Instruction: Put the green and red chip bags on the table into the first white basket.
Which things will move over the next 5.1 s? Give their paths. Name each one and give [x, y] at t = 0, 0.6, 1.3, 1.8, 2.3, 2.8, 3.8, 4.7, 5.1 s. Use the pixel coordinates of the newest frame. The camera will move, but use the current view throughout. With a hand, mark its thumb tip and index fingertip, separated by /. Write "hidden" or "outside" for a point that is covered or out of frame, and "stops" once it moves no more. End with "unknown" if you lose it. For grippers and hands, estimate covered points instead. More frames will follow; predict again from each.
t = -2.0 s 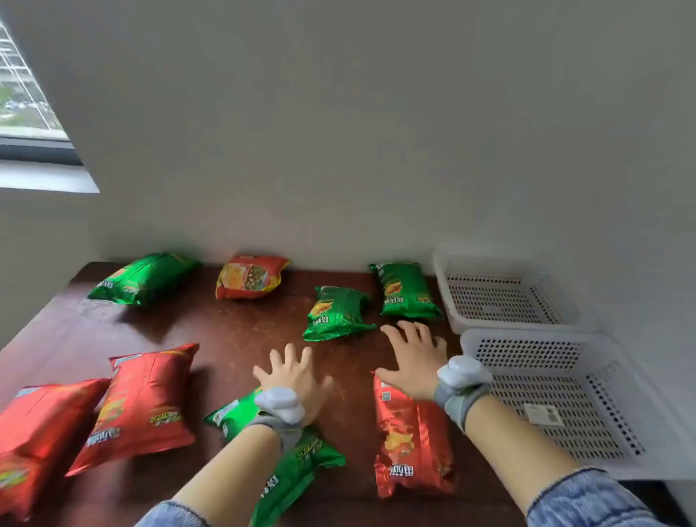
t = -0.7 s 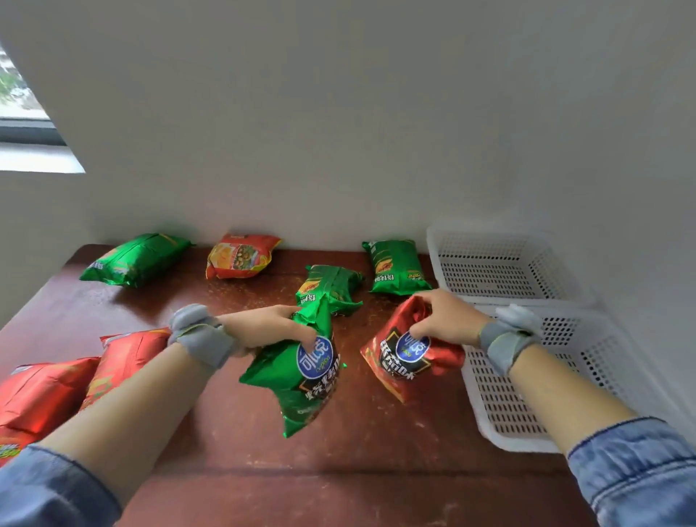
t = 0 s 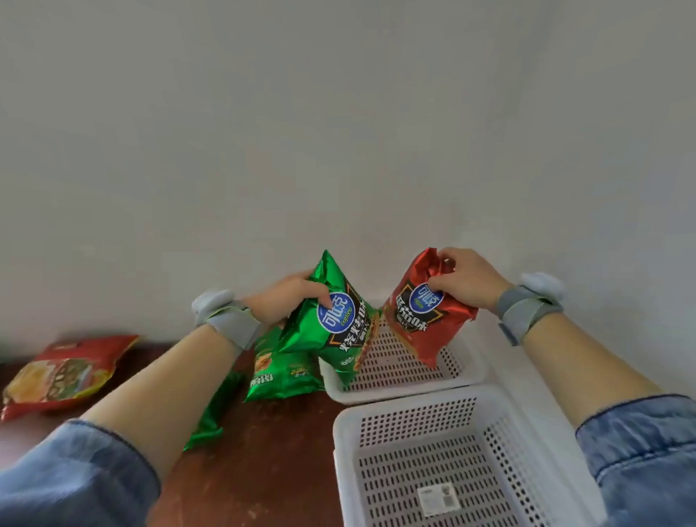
green chip bag: [332, 322] [362, 316] [371, 311] [366, 311] [369, 294] stops
red chip bag: [426, 308] [417, 308] [414, 309] [427, 289] stops
green chip bag: [215, 411] [215, 411] [215, 411] [215, 411] [215, 411] [215, 411] [204, 334] [387, 332] [398, 327]
green chip bag: [283, 369] [283, 369] [283, 369] [283, 369] [283, 369] [283, 369] [312, 313] [446, 340] [436, 335]
left hand: [333, 308]/[341, 293] [367, 293]/[369, 271] [371, 316]/[386, 269] [356, 310]/[354, 272] [247, 393]/[220, 361] [187, 480]/[210, 417] [192, 325]/[177, 311] [376, 314]/[372, 296] [388, 319]/[377, 297]
right hand: [425, 282]/[427, 262] [418, 284]/[414, 276] [422, 315]/[414, 283] [387, 313]/[386, 274] [295, 380]/[292, 330] [282, 396]/[254, 350] [329, 308]/[317, 299] [442, 322]/[431, 310] [435, 305]/[429, 300]

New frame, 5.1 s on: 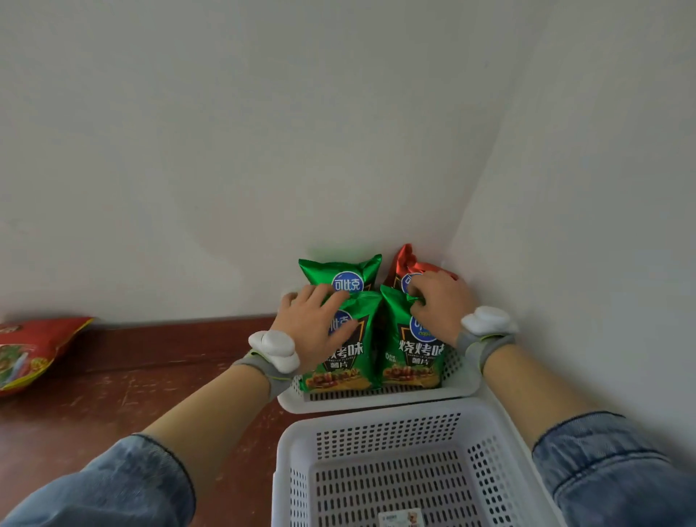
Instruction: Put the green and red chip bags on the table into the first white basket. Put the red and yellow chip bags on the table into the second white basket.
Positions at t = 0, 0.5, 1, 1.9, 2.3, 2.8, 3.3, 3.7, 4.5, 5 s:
red and yellow chip bag: [35, 351] [35, 351] [35, 351] [35, 351] [28, 354] outside [110, 387] [342, 444] outside [457, 509]
left hand: [355, 319]/[347, 290] [342, 333]/[332, 287] [63, 422]/[58, 383] outside outside outside outside [145, 464]/[184, 470] [391, 507]/[355, 488] outside/[348, 501]
right hand: [418, 302]/[413, 295] [397, 305]/[399, 285] [144, 388]/[162, 333] outside [12, 399]/[7, 346] outside [123, 418]/[111, 392] [376, 449]/[376, 435] [472, 508]/[506, 505] outside/[476, 438]

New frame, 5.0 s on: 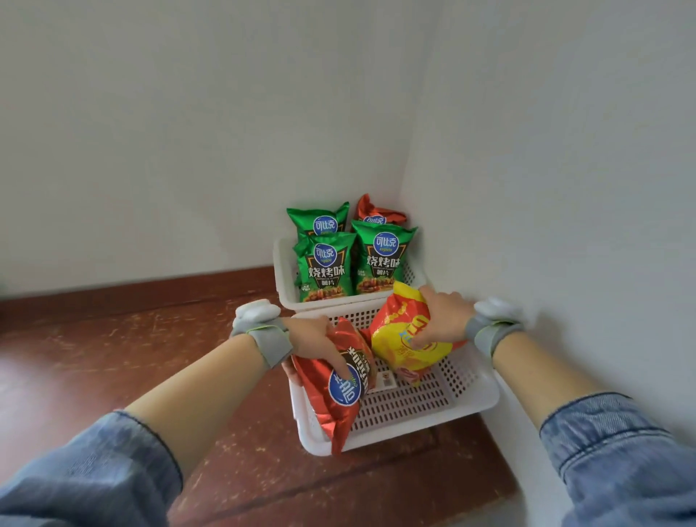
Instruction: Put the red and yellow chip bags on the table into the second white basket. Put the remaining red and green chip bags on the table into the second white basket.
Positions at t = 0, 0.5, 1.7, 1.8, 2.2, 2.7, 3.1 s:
red chip bag: [337, 380] [358, 334] [347, 332] [346, 333] [341, 320] [341, 320] hidden
red and yellow chip bag: [408, 335] [427, 342] [410, 324] [411, 324] [405, 342] hidden hidden
left hand: [351, 379]/[337, 340] [370, 312]/[360, 260] [351, 341]/[370, 274] [355, 335]/[364, 270] [271, 297]/[267, 270] outside outside
right hand: [408, 346]/[419, 300] [421, 342]/[422, 303] [418, 313]/[402, 287] [413, 307]/[401, 276] [310, 278]/[305, 250] [30, 360]/[31, 313] outside

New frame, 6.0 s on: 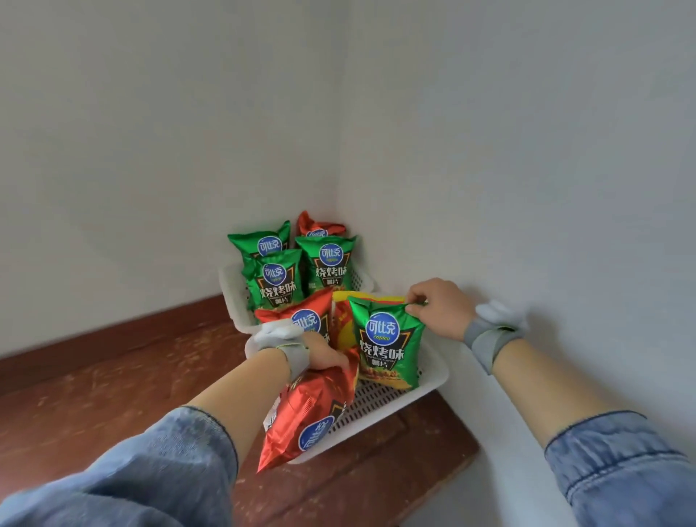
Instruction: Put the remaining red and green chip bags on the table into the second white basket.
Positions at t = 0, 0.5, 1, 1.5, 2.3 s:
red chip bag: [310, 411] [308, 413] [305, 390] [326, 382] [325, 388]
green chip bag: [385, 341] [385, 356] [391, 346] [387, 355] [381, 355]
left hand: [351, 364]/[328, 358] [341, 373]/[324, 346] [317, 392]/[311, 345] [332, 356]/[330, 327] [325, 330]/[320, 328]
right hand: [408, 307]/[407, 307] [395, 333]/[384, 315] [382, 356]/[380, 309] [383, 352]/[367, 312] [368, 338]/[362, 305]

